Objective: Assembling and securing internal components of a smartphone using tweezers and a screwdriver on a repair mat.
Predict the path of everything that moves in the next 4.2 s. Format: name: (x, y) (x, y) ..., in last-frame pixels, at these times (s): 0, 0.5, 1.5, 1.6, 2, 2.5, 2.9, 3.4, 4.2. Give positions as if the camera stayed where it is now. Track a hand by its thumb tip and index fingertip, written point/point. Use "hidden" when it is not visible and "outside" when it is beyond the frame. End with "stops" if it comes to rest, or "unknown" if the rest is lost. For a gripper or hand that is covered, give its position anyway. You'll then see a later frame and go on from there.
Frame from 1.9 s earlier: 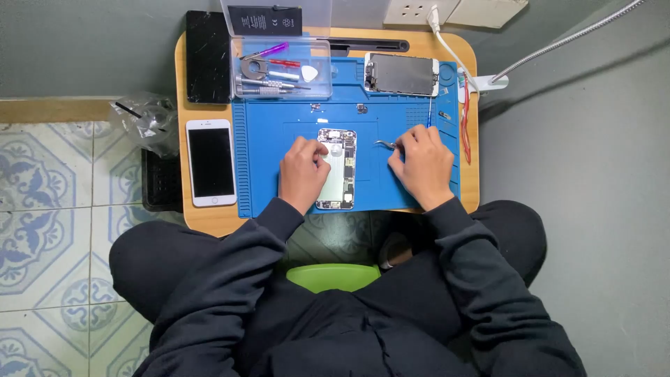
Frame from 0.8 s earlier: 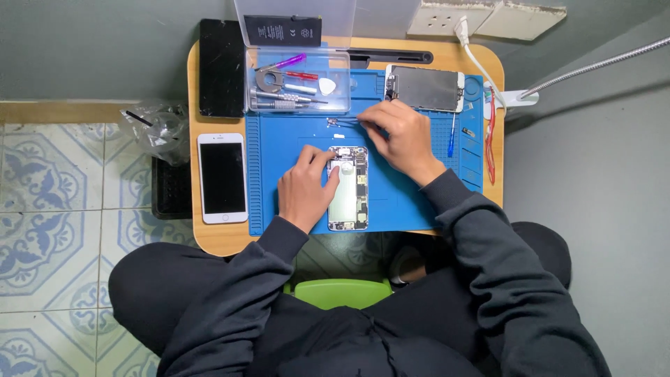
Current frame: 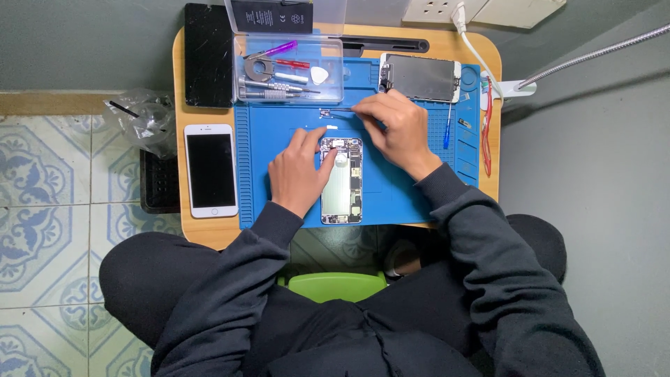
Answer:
curved metal tweezers: (354, 114) (365, 119) (370, 153) (368, 152) (366, 152) (374, 149) (367, 138) (391, 134) (365, 119)
small metal bracket: (325, 113) (325, 112) (338, 142) stops
left hand: (335, 151)/(324, 131) (348, 142)/(321, 117) (332, 169)/(318, 148) (331, 169)/(319, 149) (331, 169)/(322, 149) (331, 167)/(326, 144) (330, 165)/(325, 144) (330, 163)/(326, 142) (328, 159)/(326, 144)
right hand: (361, 110)/(354, 112) (362, 114)/(355, 111) (364, 146)/(360, 141) (363, 147)/(358, 143) (361, 146)/(355, 143) (370, 143)/(365, 132) (369, 139)/(364, 129) (374, 125)/(372, 113) (356, 111)/(348, 117)

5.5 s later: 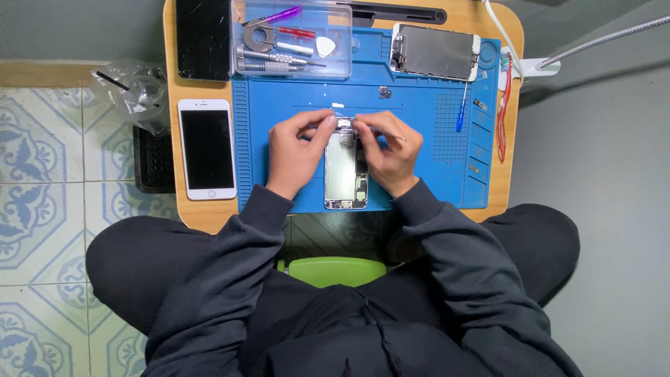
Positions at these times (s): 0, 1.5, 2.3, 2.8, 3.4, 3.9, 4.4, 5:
curved metal tweezers: (385, 134) (437, 114) stops
blue-handled screwdriver: (462, 110) (462, 110) (422, 141) (430, 152) (418, 148) stops
left hand: (332, 119)/(332, 113) (369, 146)/(368, 138) (369, 148)/(370, 141) (374, 156)/(376, 154) (373, 158)/(376, 153) (371, 158)/(375, 153) (372, 158)/(375, 154) (372, 158)/(374, 148)
right hand: (355, 120)/(354, 120) (437, 116)/(437, 100) (401, 140)/(401, 137) (423, 147)/(418, 149) (408, 143)/(409, 145) stops

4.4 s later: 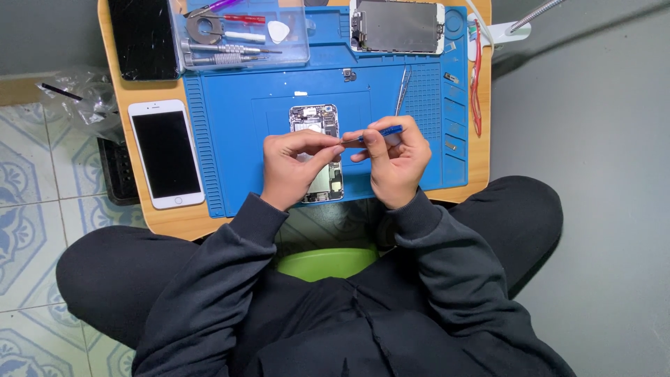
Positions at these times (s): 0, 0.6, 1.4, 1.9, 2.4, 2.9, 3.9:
blue-handled screwdriver: (374, 134) (374, 133) (376, 134) (380, 134) (376, 135) (379, 135) (317, 105)
left hand: (339, 147)/(341, 142) (340, 147)/(340, 136) (343, 145)/(345, 138) (343, 149)/(342, 147) (340, 146)/(341, 145) (332, 145)/(329, 131) (301, 138)/(295, 115)
right hand: (370, 130)/(373, 130) (373, 127)/(375, 129) (371, 128)/(374, 129) (379, 129)/(381, 130) (373, 129)/(376, 130) (375, 129)/(376, 131) (307, 104)/(311, 105)

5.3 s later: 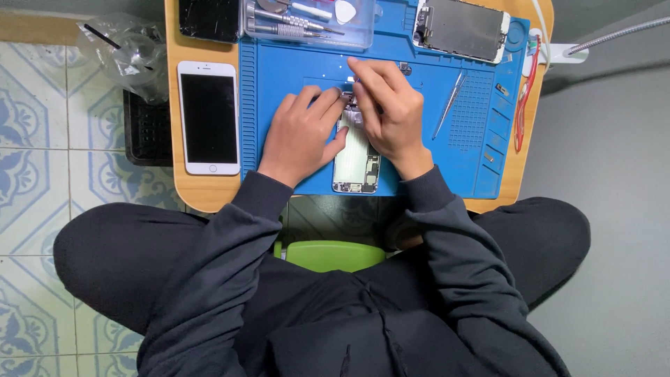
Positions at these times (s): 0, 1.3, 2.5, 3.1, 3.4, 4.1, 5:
blue-handled screwdriver: (355, 88) (361, 90) (362, 94) (358, 92) (356, 95) (432, 124) (366, 75)
left hand: (343, 123)/(344, 98) (344, 126)/(343, 103) (342, 126)/(343, 102) (345, 127)/(343, 108) (342, 126)/(344, 106) (337, 126)/(347, 108) (346, 118)/(355, 124)
right hand: (360, 81)/(352, 61) (361, 83)/(360, 72) (359, 86)/(360, 90) (358, 84)/(355, 93) (359, 85)/(356, 90) (426, 117)/(432, 116) (365, 75)/(362, 67)

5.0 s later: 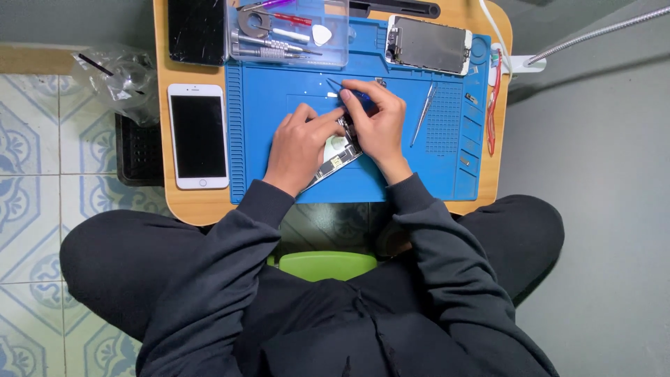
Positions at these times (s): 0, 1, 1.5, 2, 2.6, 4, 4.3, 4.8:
blue-handled screwdriver: (345, 90) (419, 145) (414, 157) (415, 158) (414, 159) (389, 124) (384, 124) (381, 125)
left hand: (330, 130)/(339, 136) (370, 140)/(379, 125) (380, 160)/(382, 153) (382, 159)/(383, 157) (377, 159)/(379, 158) (362, 168)/(356, 134) stops
right hand: (344, 90)/(341, 83) (426, 137)/(412, 142) (422, 148)/(406, 153) (422, 150)/(406, 154) (420, 150)/(407, 155) (376, 118)/(378, 126) (371, 119)/(374, 126) (367, 120)/(372, 127)

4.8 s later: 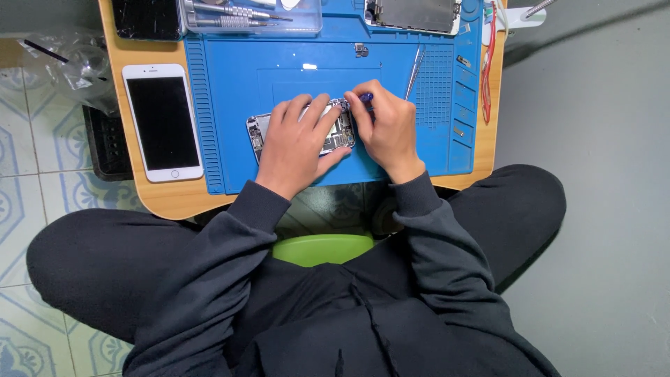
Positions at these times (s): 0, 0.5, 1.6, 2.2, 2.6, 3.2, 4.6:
right hand: (347, 93)/(353, 101) (349, 94)/(355, 101) (346, 91)/(350, 95) (357, 89)/(358, 74) (349, 89)/(349, 77) (355, 89)/(352, 77) (355, 87)/(353, 85)

